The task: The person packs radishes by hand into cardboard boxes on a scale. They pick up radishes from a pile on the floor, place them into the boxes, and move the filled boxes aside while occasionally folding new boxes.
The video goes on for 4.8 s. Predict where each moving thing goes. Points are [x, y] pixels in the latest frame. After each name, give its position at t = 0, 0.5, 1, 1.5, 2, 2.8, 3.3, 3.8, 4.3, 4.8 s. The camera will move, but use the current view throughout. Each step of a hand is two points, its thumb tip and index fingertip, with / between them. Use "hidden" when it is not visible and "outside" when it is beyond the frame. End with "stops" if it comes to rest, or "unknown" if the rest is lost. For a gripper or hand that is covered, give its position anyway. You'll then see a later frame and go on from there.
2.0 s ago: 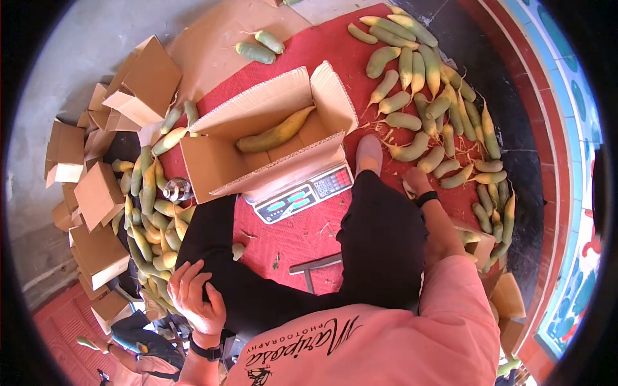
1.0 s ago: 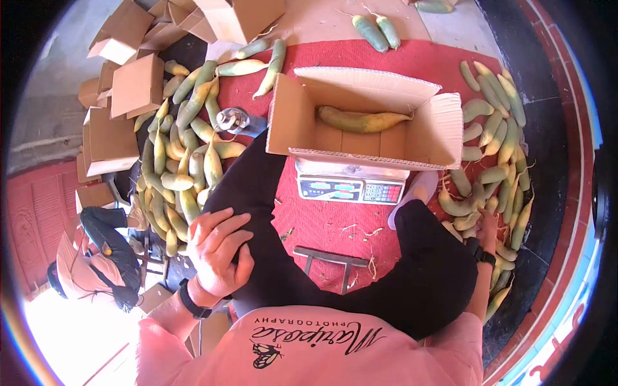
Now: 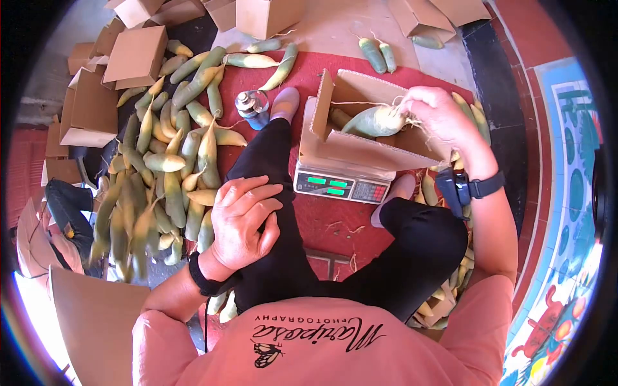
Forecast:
stubby green radish with stringy roots: [375, 122] [363, 129] [353, 135] stops
long green radish with yellow tail: hidden hidden hidden hidden hidden [293, 75] [376, 117] [370, 121] stops
long thick green radish: [203, 197] [203, 197] [203, 197] [203, 197] [203, 197] [203, 197] [203, 197] [203, 197] [203, 197] [219, 197]
left hand: [268, 213]/[275, 206] [271, 213]/[277, 205] [221, 185]/[225, 176] [203, 203]/[195, 197] [197, 207]/[188, 203] [271, 72]/[265, 59] [370, 88]/[367, 90] [354, 120]/[357, 111] [197, 154]/[198, 151] [220, 209]/[219, 190]
right hand: [408, 106]/[405, 112] [405, 125]/[403, 124] [454, 164]/[450, 150] [480, 225]/[473, 222] [483, 224]/[478, 222] [483, 231]/[481, 226] [488, 240]/[488, 236] [487, 239]/[484, 234] [479, 229]/[475, 225] [483, 228]/[478, 224]

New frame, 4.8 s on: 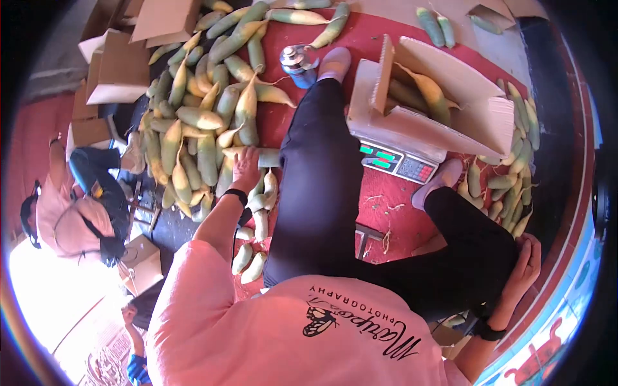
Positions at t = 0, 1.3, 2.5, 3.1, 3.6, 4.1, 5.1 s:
long thick green radish: [256, 156] outside [427, 124] [427, 124] [427, 124] [427, 124] hidden
plump green and yellow radish: [247, 111] [247, 111] [247, 111] [249, 116] [245, 123] [213, 145] [449, 94]
left hand: [256, 169]/[256, 149] [495, 59]/outside [231, 147]/[226, 142] [252, 103]/[246, 83] [282, 125]/[274, 117] [213, 145]/[202, 138] [434, 73]/[426, 73]
right hand: [528, 242]/[524, 237] [530, 255]/[529, 251] [530, 247]/[524, 240] [528, 238]/[523, 234] [529, 238]/[524, 236] [532, 253]/[528, 250] [532, 261]/[529, 257]

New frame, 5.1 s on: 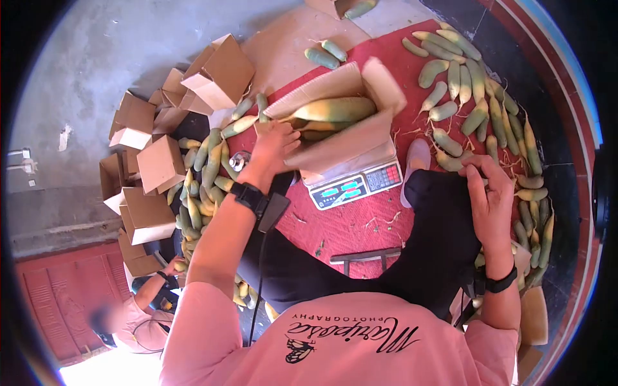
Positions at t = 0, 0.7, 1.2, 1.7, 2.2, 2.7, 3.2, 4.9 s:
long green and yellow radish: hidden hidden hidden hidden hidden hidden [228, 253] [215, 242]
left hand: [283, 120]/[287, 121] [216, 207]/[212, 197] [224, 216]/[224, 207] [223, 219]/[225, 213] [221, 220]/[223, 216] [214, 221]/[217, 217] [242, 257]/[239, 254] [193, 250]/[198, 245]
right hand: [472, 169]/[469, 167] [462, 168]/[460, 165] [453, 164]/[450, 160] [453, 162]/[450, 159] unknown

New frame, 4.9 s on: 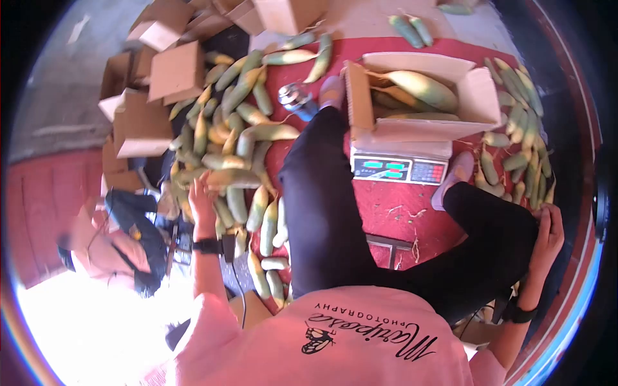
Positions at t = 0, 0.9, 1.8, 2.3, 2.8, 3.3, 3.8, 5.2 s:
long green and yellow radish: [230, 179] [427, 47] [423, 104] stops
small pale green radish: hidden hidden hidden hidden hidden [515, 234] [515, 234] [502, 175]
left hand: [199, 181]/[206, 176] outside [311, 144]/[311, 132] [311, 176]/[308, 166] [311, 178]/[309, 172] [313, 180]/[310, 175] [307, 182]/[307, 177] [352, 160]/[349, 158]
right hand: [547, 210]/[542, 209] [551, 228]/[548, 223] [552, 227]/[547, 222] [548, 220]/[544, 213] [542, 213]/[539, 207] [525, 212]/[521, 205] [483, 234]/[481, 234] [491, 182]/[500, 173]

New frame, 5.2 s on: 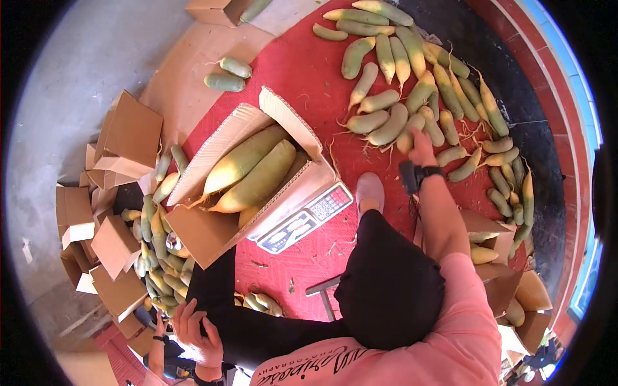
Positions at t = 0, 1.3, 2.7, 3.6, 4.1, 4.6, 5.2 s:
small pale green radish: [410, 133] [423, 94] [418, 78] [418, 78] [418, 78] [418, 78] hidden
short pale green radish: [451, 155] [451, 155] [450, 151] [420, 157] [400, 45] hidden hidden
left hand: [204, 319]/[203, 317] [203, 318]/[203, 315] [202, 316]/[202, 313] [200, 318]/[201, 315] [201, 320]/[200, 317] [198, 323]/[197, 320] [196, 345]/[194, 345]
right hand: [407, 146]/[409, 129] [407, 107]/[411, 100] [432, 145]/[438, 140] [415, 150]/[424, 143] [411, 154]/[425, 155] [351, 142]/[351, 139] [397, 244]/[388, 230]

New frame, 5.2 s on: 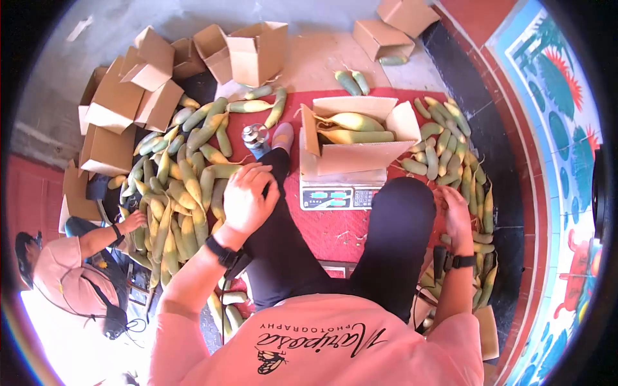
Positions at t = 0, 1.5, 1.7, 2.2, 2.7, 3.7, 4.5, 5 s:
open cardboard box: [357, 133] [382, 151] [425, 183] [462, 244] [456, 242] [451, 249] hidden hidden
left hand: [271, 182]/[270, 180] [269, 183]/[271, 177] [270, 182]/[273, 178] [276, 182]/[277, 177] [272, 183]/[269, 180] [207, 249]/[205, 243] [272, 196]/[271, 175] [240, 161]/[240, 149]
right hand: [445, 189]/[439, 186] [408, 163]/[406, 159] [446, 193]/[446, 183] [466, 264]/[467, 265] [463, 269]/[463, 268] [460, 199]/[460, 188] [349, 65]/[345, 61] [282, 57]/[281, 51]

